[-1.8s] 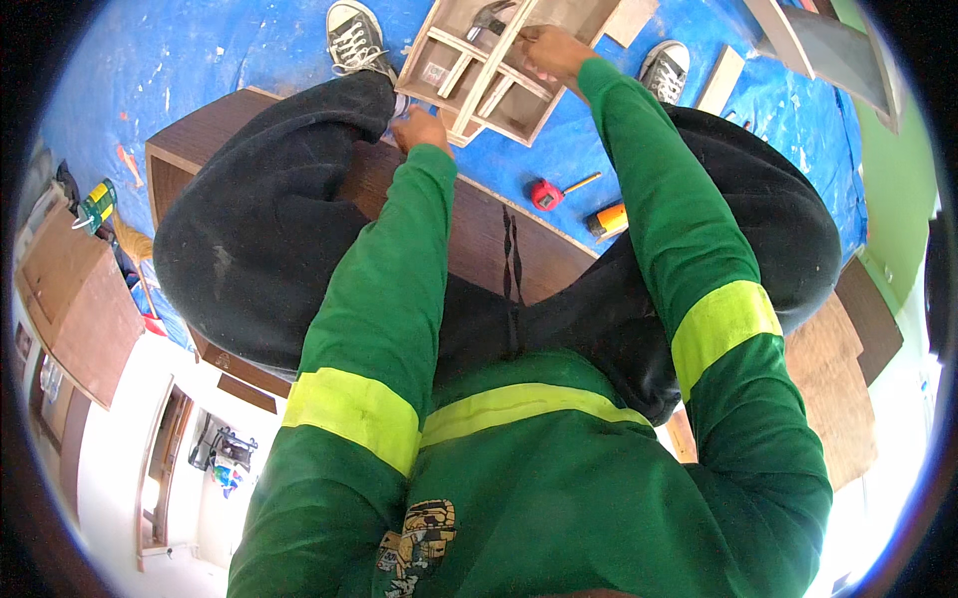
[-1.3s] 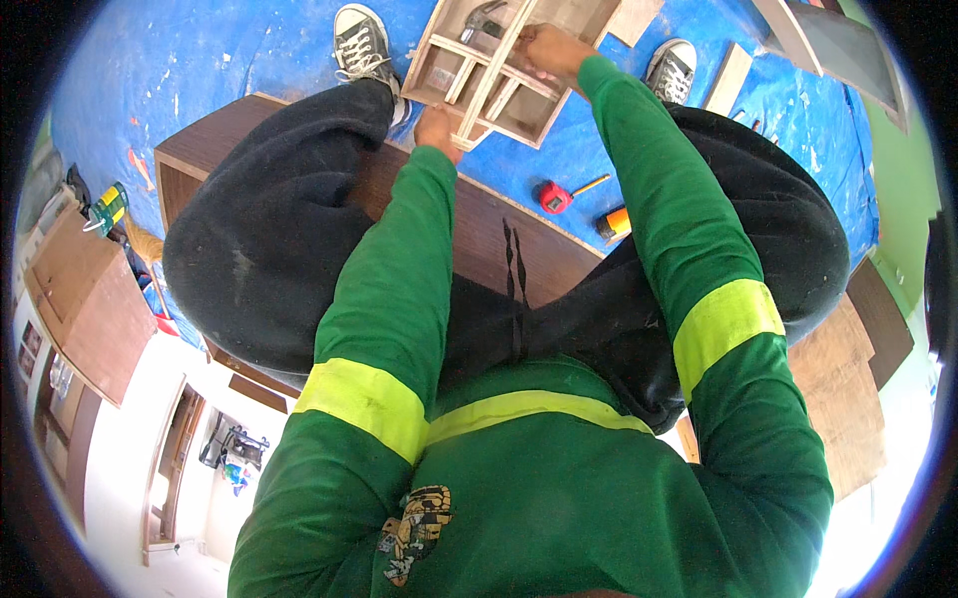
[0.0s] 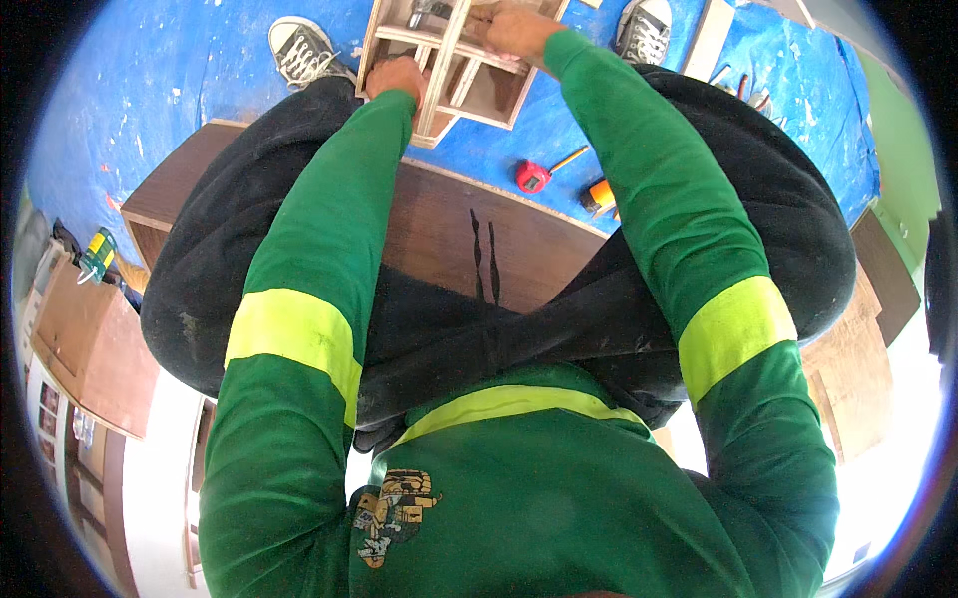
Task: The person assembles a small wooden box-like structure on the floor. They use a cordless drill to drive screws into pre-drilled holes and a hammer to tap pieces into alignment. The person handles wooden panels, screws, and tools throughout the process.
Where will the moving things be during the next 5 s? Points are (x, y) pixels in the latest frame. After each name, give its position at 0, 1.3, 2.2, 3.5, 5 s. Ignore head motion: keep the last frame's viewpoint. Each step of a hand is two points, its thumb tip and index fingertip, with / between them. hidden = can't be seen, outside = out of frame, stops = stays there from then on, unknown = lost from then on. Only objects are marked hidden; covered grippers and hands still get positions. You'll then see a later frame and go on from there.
wooden toolbox with handle: (457, 37) (467, 51) (479, 58) (478, 49) (469, 37)
claw hammer with wooden handle: (467, 18) (523, 94) (501, 100) (562, 120) (693, 79)
T-shaped wooden divider: (476, 63) (476, 63) (476, 63) (476, 63) (489, 37)
left hand: (429, 70)/(405, 76) (399, 50)/(411, 32) (431, 59)/(446, 24) (407, 98)/(455, 37) (459, 50)/(477, 20)
right hand: (464, 38)/(460, 22) (527, 109)/(520, 88) (516, 118)/(507, 102) (566, 145)/(574, 131) (699, 114)/(703, 87)

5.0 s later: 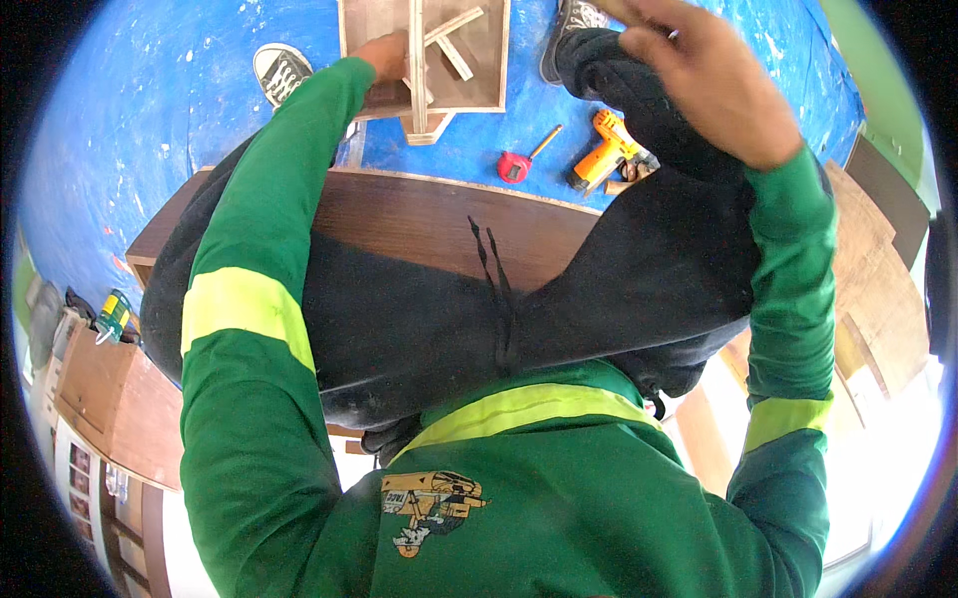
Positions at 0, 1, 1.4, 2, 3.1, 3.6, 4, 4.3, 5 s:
wooden toolbox with handle: (422, 45) (422, 45) (422, 45) (422, 45) (456, 14) (455, 15) (453, 29) (454, 46) (454, 57)
claw hammer with wooden handle: (626, 12) (757, 80) (787, 137) (801, 83) (720, 78) (650, 35) (634, 43) stops
T-shaped wooden divider: (451, 36) (465, 57) (475, 53) (468, 58) (476, 58) (476, 58) (473, 60) (480, 56) (483, 54)
left hand: (430, 57)/(442, 28) (432, 62)/(455, 37) (414, 83)/(450, 36) (405, 88)/(432, 40) (397, 70)/(404, 25) (424, 74)/(433, 21) (418, 99)/(435, 41) stops
right hand: (639, 40)/(639, 19) outside outside unknown

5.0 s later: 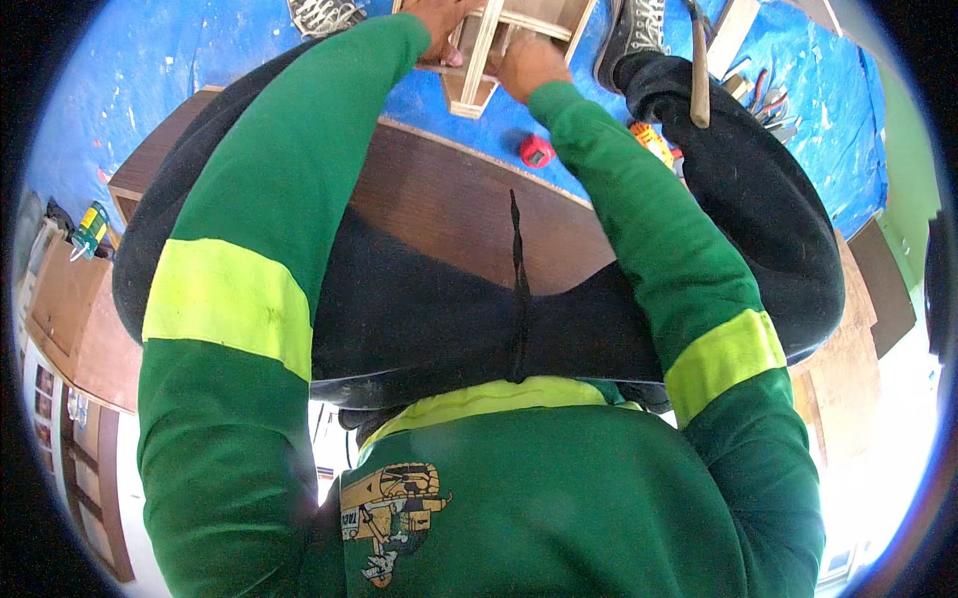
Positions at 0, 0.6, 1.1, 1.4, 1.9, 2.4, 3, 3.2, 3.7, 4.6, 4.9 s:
wooden toolbox with handle: (494, 27) (487, 27) (498, 31) (492, 11) (476, 12) outside stops
left hand: (440, 57)/outside (449, 58)/outside (455, 52)/outside (445, 61)/outside (444, 41)/outside outside outside outside outside (365, 30)/(342, 28) outside
right hand: (481, 57)/(515, 39) (500, 60)/(532, 16) (500, 55)/(540, 6) (491, 55)/(531, 14) (571, 8)/outside unknown

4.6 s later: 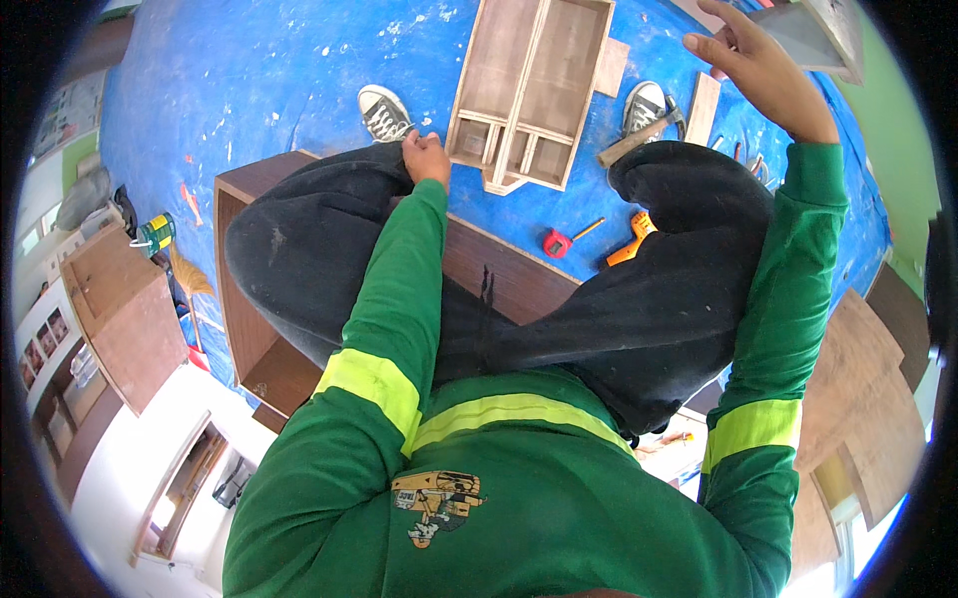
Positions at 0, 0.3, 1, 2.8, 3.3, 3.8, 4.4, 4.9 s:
left hand: (432, 133)/(415, 130) (440, 98)/(420, 91) (462, 93)/(441, 63) (728, 302)/(767, 265) (659, 243)/(695, 232) (621, 57)/(630, 6) (597, 94)/(603, 75) (550, 51)/(548, 35)
right hand: (697, 42)/(709, 17) (716, 29)/(735, 4) (679, 263)/(672, 262) unknown

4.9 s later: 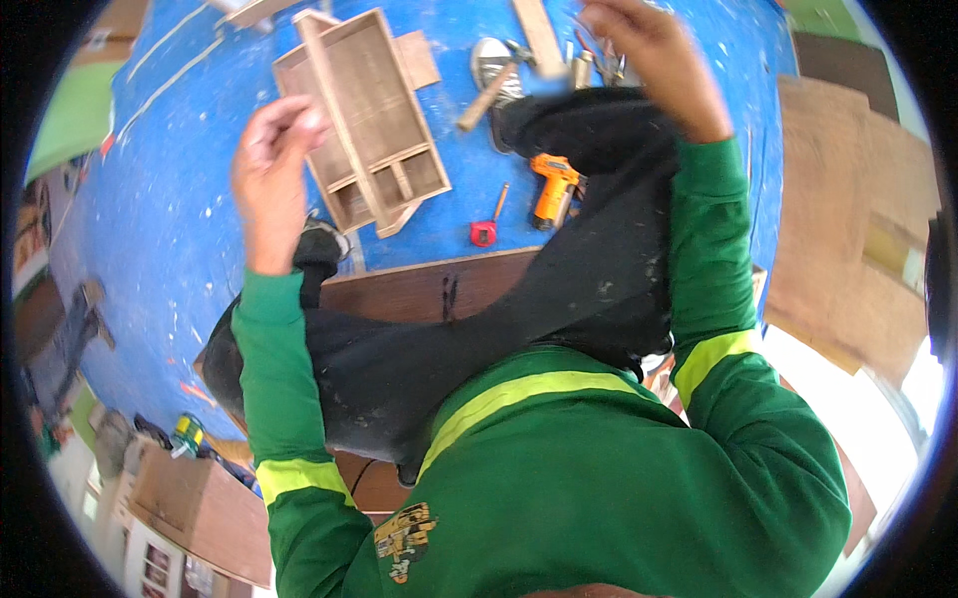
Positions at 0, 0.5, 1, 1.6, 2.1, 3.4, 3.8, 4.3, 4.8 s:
wooden toolbox with handle: (362, 120) (362, 120) (362, 120) (362, 120) (362, 120) (362, 120) (355, 124) (349, 104) (344, 116)
orange cordless drill: (554, 184) (552, 167) hidden hidden hidden (611, 8) (586, 16) (529, 41) (447, 124)
left hand: (311, 115)/(306, 101) (301, 189)/(297, 184) (391, 222)/(386, 216) (429, 229)/(426, 221) (377, 196)/(372, 188) (358, 120)/(324, 94) (356, 148)/(343, 158) (323, 158)/(336, 154) (326, 170)/(339, 179)
right hand: (589, 17)/(583, 4) (530, 189)/(549, 194) (559, 201)/(577, 206) (596, 191)/(604, 201) (656, 147)/(636, 152) (624, 19)/(571, 10) (565, 34)/(535, 25) (503, 76)/(492, 52) (444, 153)/(435, 146)

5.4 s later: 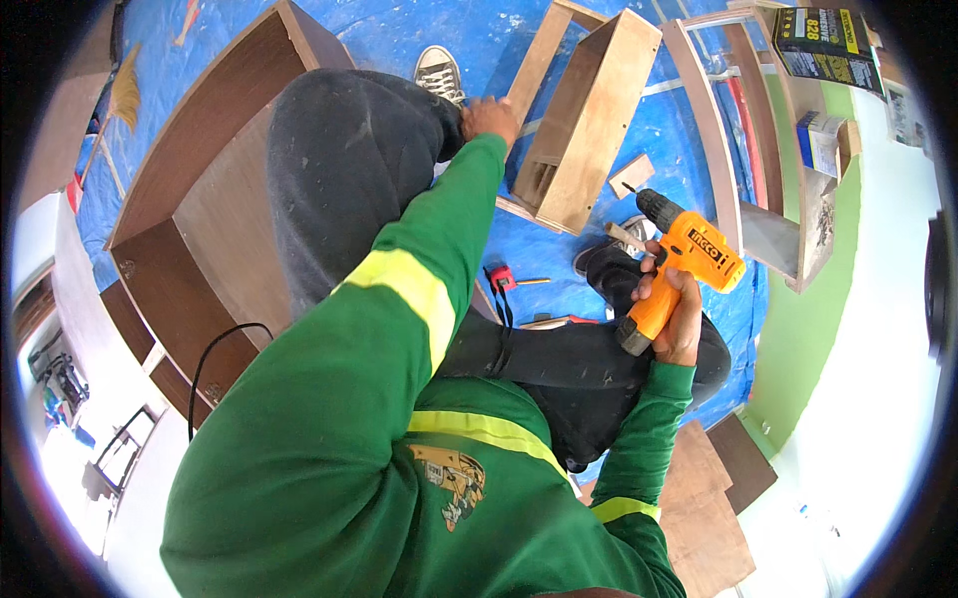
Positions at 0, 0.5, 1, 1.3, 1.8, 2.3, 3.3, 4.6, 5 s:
orange cordless drill: (684, 266) (706, 265) (673, 252) (669, 248) (658, 242) (659, 221) (657, 218) (651, 212) (650, 204)
small dark screw: hidden hidden (607, 179) (605, 178) (602, 176) (596, 175) (597, 178) (573, 171) (570, 165)
left hand: (512, 103)/(491, 100) (592, 158)/(599, 154) (592, 169)/(603, 170) (592, 167)/(603, 168) (591, 169)/(599, 168) (590, 173)/(604, 173) (589, 172)/(609, 174) (583, 202)/(565, 171) (581, 199)/(566, 166)
right hand: (671, 270)/(656, 245) (677, 269)/(667, 256) (644, 257)/(640, 248) (640, 256)/(637, 245) (629, 253)/(628, 239) (630, 240)/(630, 230) (627, 235)/(626, 225) (624, 235)/(623, 224) (620, 224)/(624, 223)

